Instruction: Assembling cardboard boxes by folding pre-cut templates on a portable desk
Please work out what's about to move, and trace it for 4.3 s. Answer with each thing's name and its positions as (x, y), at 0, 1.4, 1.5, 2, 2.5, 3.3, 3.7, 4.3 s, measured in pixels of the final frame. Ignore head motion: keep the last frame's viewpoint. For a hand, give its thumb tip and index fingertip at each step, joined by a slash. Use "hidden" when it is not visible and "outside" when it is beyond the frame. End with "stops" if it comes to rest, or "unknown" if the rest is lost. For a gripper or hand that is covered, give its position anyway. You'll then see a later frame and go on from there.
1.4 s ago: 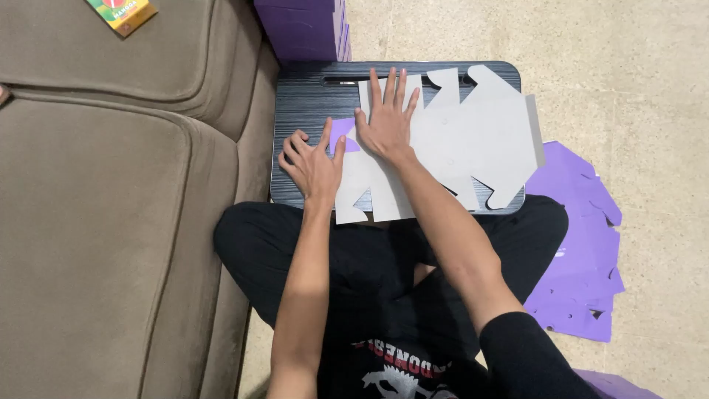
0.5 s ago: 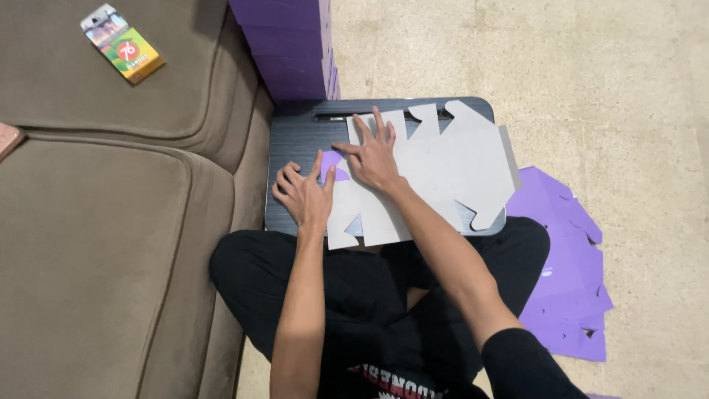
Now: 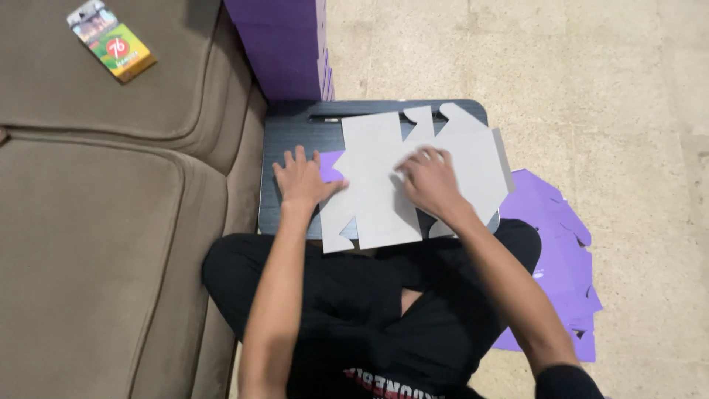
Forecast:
purple and grey cardboard box template: (408, 177) (409, 171) (408, 168) (402, 169) (399, 168) (400, 165) (393, 164) (382, 169)
left hand: (344, 185)/(317, 156) (359, 215)/(369, 212) (359, 207)/(364, 208) (360, 222)/(358, 216) (371, 211)/(363, 204) (378, 203)/(370, 185) (379, 203)/(372, 189) (381, 203)/(380, 200)
right hand: (404, 181)/(400, 175) (421, 246)/(430, 219) (435, 242)/(432, 223) (400, 220)/(396, 186) (431, 244)/(421, 204) (407, 202)/(404, 178) (388, 202)/(377, 183) (401, 217)/(391, 188)

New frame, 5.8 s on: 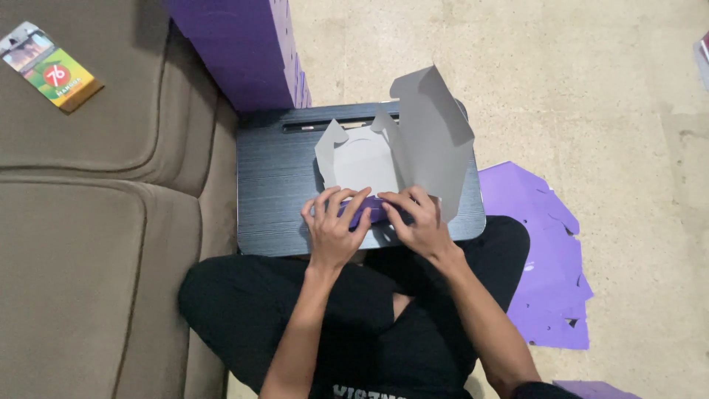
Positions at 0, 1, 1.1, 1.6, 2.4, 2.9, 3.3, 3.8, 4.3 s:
purple and grey cardboard box template: (388, 164) (362, 171) (358, 173) (370, 172) (342, 181) (352, 175) (361, 173) (358, 175) (355, 173)
left hand: (368, 209)/(368, 191) (375, 211)/(381, 195) (374, 199)/(380, 190) (361, 198)/(366, 199) (351, 243)/(358, 220) (344, 218)/(369, 202) (373, 210)/(374, 204) (377, 210)/(371, 214) (375, 216)/(372, 216)
right hand: (385, 203)/(378, 196) (398, 201)/(395, 198) (399, 187)/(390, 189) (375, 238)/(371, 239) (390, 229)/(397, 221) (421, 227)/(409, 218) (409, 209)/(412, 197) (403, 212)/(392, 202) (397, 217)/(375, 202)

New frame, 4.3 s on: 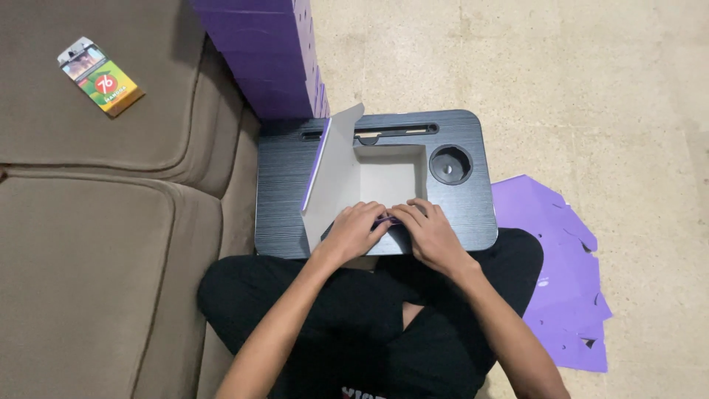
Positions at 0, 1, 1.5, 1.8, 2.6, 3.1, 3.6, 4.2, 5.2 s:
purple and grey cardboard box template: (371, 181) (372, 171) (364, 172) (359, 171) (369, 183) (363, 180) (376, 181) (368, 172) (384, 186)
left hand: (389, 223)/(386, 223) (374, 249)/(379, 228) (358, 206)/(351, 176) (350, 180)/(333, 154) (354, 211)/(360, 200) (347, 174)/(334, 162) (354, 204)/(361, 193) (342, 201)/(350, 171) (349, 189)/(318, 157)
right hand: (411, 224)/(389, 210) (409, 188)/(398, 181) (398, 169)/(386, 163) (394, 169)/(382, 159) (375, 202)/(368, 181) (392, 174)/(378, 171) (380, 206)/(379, 175) (435, 192)/(436, 182) (417, 181)/(434, 160)

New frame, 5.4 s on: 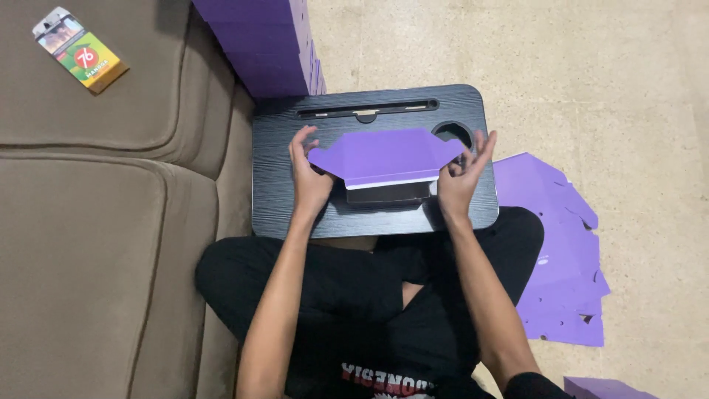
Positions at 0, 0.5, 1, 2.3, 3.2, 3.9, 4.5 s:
purple and grey cardboard box template: (385, 163) (385, 148) (384, 169) (379, 170) (526, 171) (686, 308) (664, 299)
left hand: (341, 166)/(314, 131) (341, 145)/(336, 132) (354, 182)/(334, 136) (359, 209)/(358, 195) (466, 235)/(468, 185) (452, 234)/(461, 211) (445, 239)/(450, 210)
right hand: (438, 159)/(496, 135) (444, 136)/(444, 114) (425, 157)/(430, 122) (415, 194)/(416, 176) (554, 211)/(562, 186) (679, 342)/(695, 368) (495, 327)/(506, 290)

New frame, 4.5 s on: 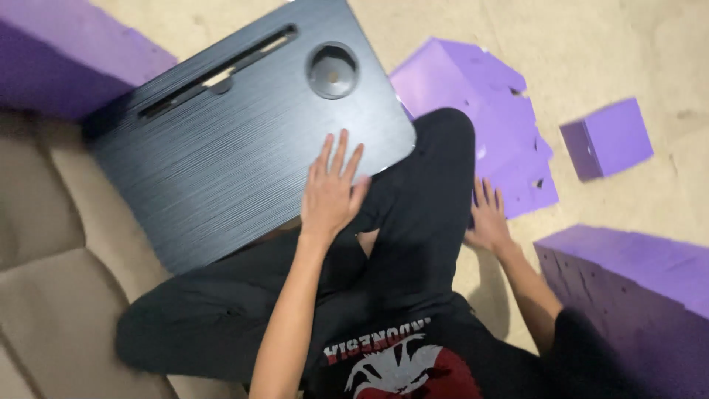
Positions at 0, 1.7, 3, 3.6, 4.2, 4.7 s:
purple and grey cardboard box template: (490, 127) (437, 37) (317, 189) stops
left hand: (372, 180)/(364, 146) (283, 158)/(277, 158) (293, 137)/(277, 105) (283, 130)/(253, 89) (283, 135)/(245, 99) (270, 130)/(246, 96)
right hand: (464, 227)/(461, 189) outside (290, 121)/(275, 86) (277, 112)/(264, 74) (273, 111)/(253, 83) (278, 102)/(267, 75)

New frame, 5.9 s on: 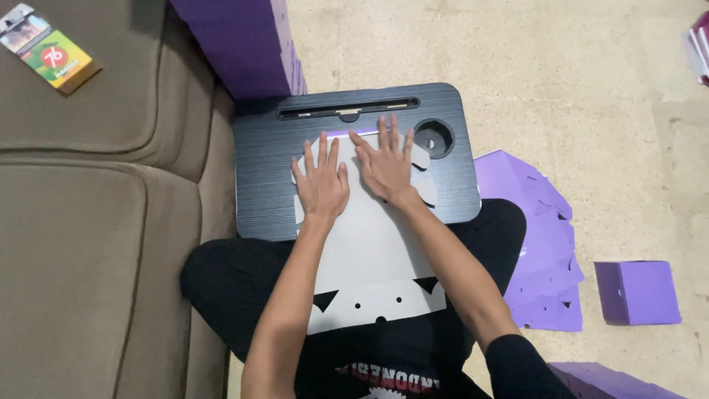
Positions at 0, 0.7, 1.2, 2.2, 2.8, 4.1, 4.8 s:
left hand: (343, 165)/(337, 140) (350, 170)/(343, 141) (354, 170)/(340, 142) (353, 170)/(351, 141) (371, 147)/(374, 140) (372, 161)/(383, 147) (370, 160)/(381, 146)
right hand: (356, 148)/(349, 134) (358, 149)/(352, 134) (377, 147)/(374, 134) (408, 151)/(409, 130) (389, 162)/(385, 147) (386, 166)/(395, 118) (385, 201)/(391, 179)

